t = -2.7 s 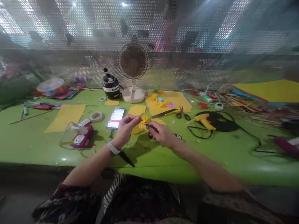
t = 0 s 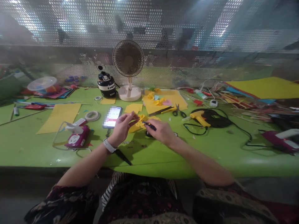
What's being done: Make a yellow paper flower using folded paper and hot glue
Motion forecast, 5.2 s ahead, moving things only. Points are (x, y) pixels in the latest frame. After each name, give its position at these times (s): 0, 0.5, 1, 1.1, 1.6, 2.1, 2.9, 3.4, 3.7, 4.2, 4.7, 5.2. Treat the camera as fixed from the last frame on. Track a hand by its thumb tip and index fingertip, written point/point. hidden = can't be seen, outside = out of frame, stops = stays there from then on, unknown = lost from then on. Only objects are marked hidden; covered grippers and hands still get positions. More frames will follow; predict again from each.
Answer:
yellow paper flower with curled petals: (141, 123) (141, 123) (140, 123) (141, 123) (142, 123) (140, 123) (145, 123) (145, 125) (144, 124) (148, 126) (148, 125) (145, 125)
blue pen-like curling tool: (150, 126) (151, 124) (150, 125) (150, 125) (153, 125) (153, 124) (160, 116) (154, 125) (154, 125) (158, 119) (159, 118) (157, 124)
left hand: (133, 113)/(133, 118) (134, 115)/(134, 117) (135, 115)/(134, 116) (135, 115)/(134, 117) (135, 115)/(134, 117) (133, 113)/(132, 116) (138, 119)/(138, 120) (144, 124)/(142, 126) (142, 121)/(142, 123) (148, 128)/(148, 127) (147, 126)/(147, 127) (140, 121)/(141, 121)
right hand: (146, 126)/(144, 125) (147, 124)/(144, 123) (147, 124)/(145, 123) (146, 125)/(144, 124) (147, 124)/(146, 126) (148, 124)/(148, 124) (152, 115)/(156, 119) (143, 131)/(147, 128) (143, 131)/(148, 130) (147, 121)/(151, 122) (148, 118)/(154, 120) (153, 114)/(149, 122)

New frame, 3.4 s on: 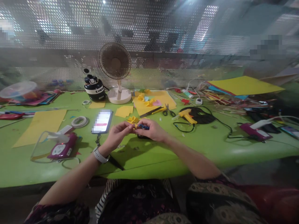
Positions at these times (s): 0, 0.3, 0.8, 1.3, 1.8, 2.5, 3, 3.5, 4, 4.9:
blue pen-like curling tool: (143, 127) (144, 126) (147, 121) (148, 119) (147, 126) hidden hidden hidden hidden (141, 128)
left hand: (133, 126)/(133, 129) (131, 123)/(132, 126) (138, 130)/(139, 129) (136, 128)/(137, 129) (130, 124)/(131, 123) (131, 124)/(132, 122) (131, 124)/(131, 123) (131, 124)/(131, 125) (131, 125)/(131, 126) (129, 123)/(128, 127)
right hand: (133, 134)/(137, 130) (133, 134)/(138, 132) (136, 123)/(141, 124) (138, 120)/(144, 122) (142, 115)/(139, 124) (137, 123)/(141, 130) (137, 124)/(141, 131) (136, 125)/(141, 132) (137, 126)/(142, 134) (134, 129)/(134, 123)

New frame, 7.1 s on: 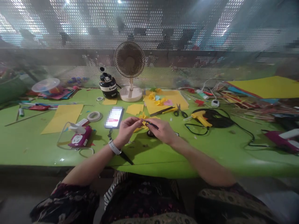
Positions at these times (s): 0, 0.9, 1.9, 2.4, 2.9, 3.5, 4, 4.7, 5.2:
left hand: (142, 121)/(141, 121) (142, 122)/(141, 122) (143, 123)/(141, 121) (142, 122)/(140, 122) (139, 118)/(137, 120) (137, 116)/(136, 119) (137, 116)/(137, 117) stops
right hand: (147, 125)/(142, 121) (147, 124)/(144, 123) (147, 124)/(143, 122) (146, 126)/(144, 124) (147, 125)/(145, 123) (147, 125)/(146, 123) (147, 123)/(149, 123) (148, 123)/(148, 123) (148, 122)/(150, 122)

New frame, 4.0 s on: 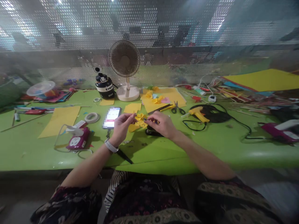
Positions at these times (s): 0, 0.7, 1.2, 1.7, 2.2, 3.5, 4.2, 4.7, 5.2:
yellow paper flower with curled petals: (140, 123) (141, 123) (142, 123) (141, 123) (140, 123) (145, 127) (145, 125) (144, 123) (140, 124)
blue pen-like curling tool: (153, 121) (154, 120) (153, 120) (153, 121) (166, 110) hidden hidden hidden (171, 119)
left hand: (135, 115)/(135, 117) (136, 116)/(135, 118) (136, 116)/(136, 118) (136, 116)/(135, 118) (133, 114)/(134, 116) (145, 130)/(145, 127) (145, 131)/(144, 122) (141, 122)/(140, 124) (133, 124)/(136, 123)
right hand: (145, 122)/(147, 122) (145, 121)/(145, 122) (145, 121)/(148, 121) (146, 121)/(149, 121) (163, 110)/(163, 111) (149, 128)/(144, 126) (149, 127)/(145, 126) (151, 123)/(148, 122) (144, 144)/(145, 145)

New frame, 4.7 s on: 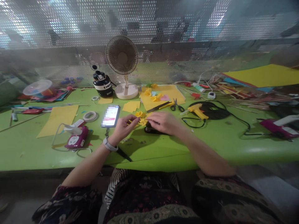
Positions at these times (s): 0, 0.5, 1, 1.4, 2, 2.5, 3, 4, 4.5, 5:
small folded yellow paper flower: (140, 114) (140, 114) (140, 114) (140, 114) (140, 115) (139, 109) (138, 111) (137, 108) stops
left hand: (139, 120)/(139, 122) (132, 122)/(135, 121) (133, 120)/(134, 119) (133, 118)/(133, 117) (138, 119)/(137, 118) (134, 113)/(135, 113) (135, 112)/(135, 112) (135, 111)/(133, 111) stops
right hand: (150, 121)/(146, 120) (143, 142)/(144, 143) (143, 141)/(144, 142) (161, 111)/(157, 113) (179, 104)/(178, 103) (184, 102)/(184, 102) (174, 108)/(173, 109) (170, 112)/(171, 109) unknown

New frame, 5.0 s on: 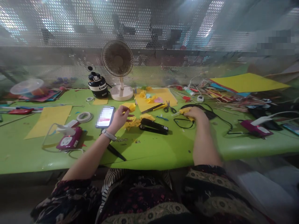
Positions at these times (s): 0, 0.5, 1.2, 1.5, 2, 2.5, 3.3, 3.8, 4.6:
yellow hot glue gun: (186, 112) (182, 97) (150, 111) stops
left hand: (129, 111)/(128, 111) (131, 110)/(129, 110) (135, 111)/(133, 113) (136, 112)/(136, 113) stops
right hand: (184, 115)/(186, 115) (178, 101)/(179, 98) (151, 120)/(153, 115) (152, 117)/(152, 121) (147, 117)/(150, 119) (146, 119)/(148, 117) stops

